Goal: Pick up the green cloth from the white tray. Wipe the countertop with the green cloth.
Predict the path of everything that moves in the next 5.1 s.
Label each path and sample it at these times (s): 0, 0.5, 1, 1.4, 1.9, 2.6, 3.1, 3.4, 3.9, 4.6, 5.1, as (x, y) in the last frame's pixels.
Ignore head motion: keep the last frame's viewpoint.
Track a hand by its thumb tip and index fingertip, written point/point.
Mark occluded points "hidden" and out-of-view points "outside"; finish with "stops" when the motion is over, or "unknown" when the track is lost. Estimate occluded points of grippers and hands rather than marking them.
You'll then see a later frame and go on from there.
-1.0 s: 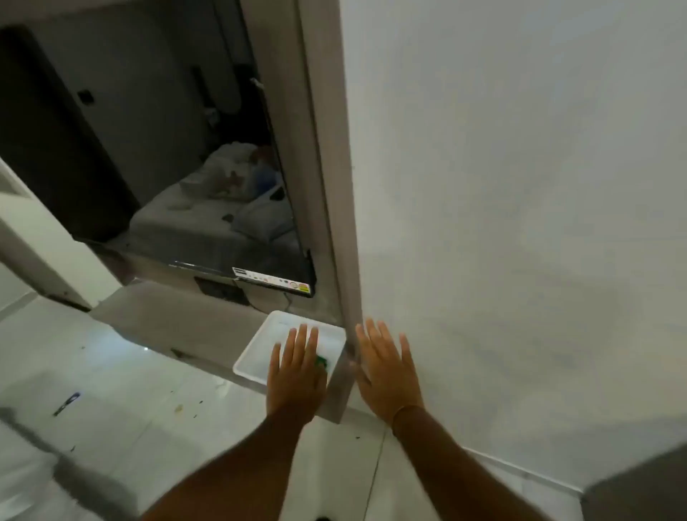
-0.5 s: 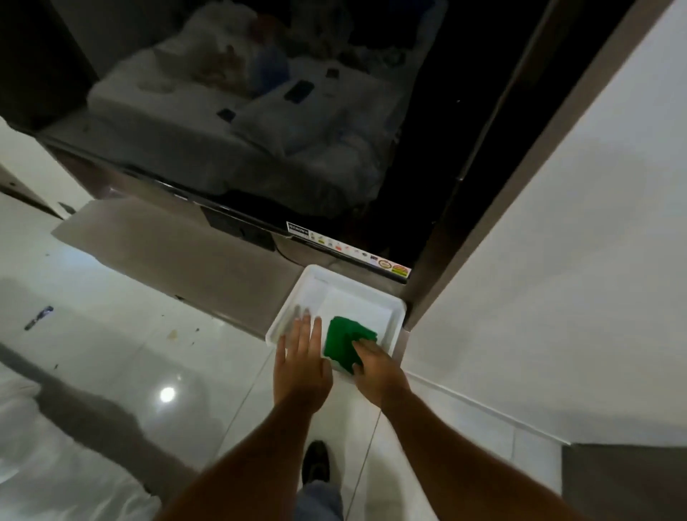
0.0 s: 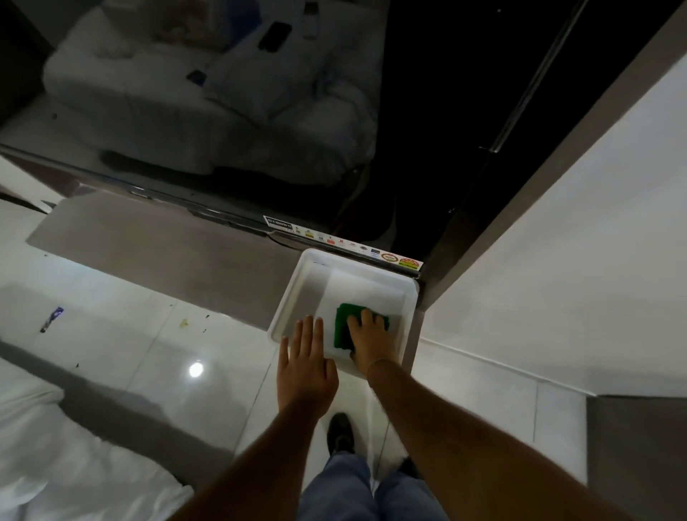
green cloth: (357, 325) (401, 312) outside outside outside outside outside outside outside outside outside
left hand: (328, 353)/(318, 319) (380, 343)/(374, 299) outside outside outside outside outside outside outside outside outside
right hand: (356, 356)/(354, 322) (404, 330)/(412, 301) outside outside outside outside outside outside outside outside outside

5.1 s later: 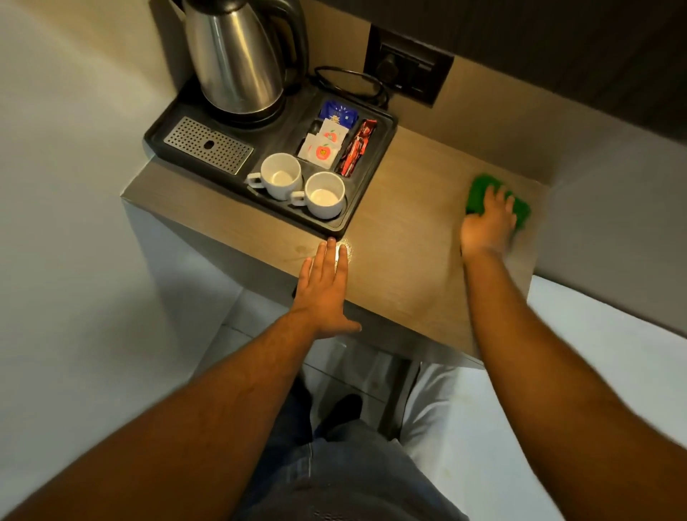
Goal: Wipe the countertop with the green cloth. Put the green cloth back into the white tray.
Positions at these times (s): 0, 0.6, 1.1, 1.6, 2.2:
green cloth: (495, 203) (459, 297) (442, 205) (106, 339) outside
left hand: (361, 325)/(338, 245) (362, 325)/(338, 241) (321, 276)/(305, 219) (45, 440)/outside outside
right hand: (479, 221)/(494, 187) (458, 333)/(456, 282) (441, 242)/(448, 195) (140, 364)/(97, 330) outside

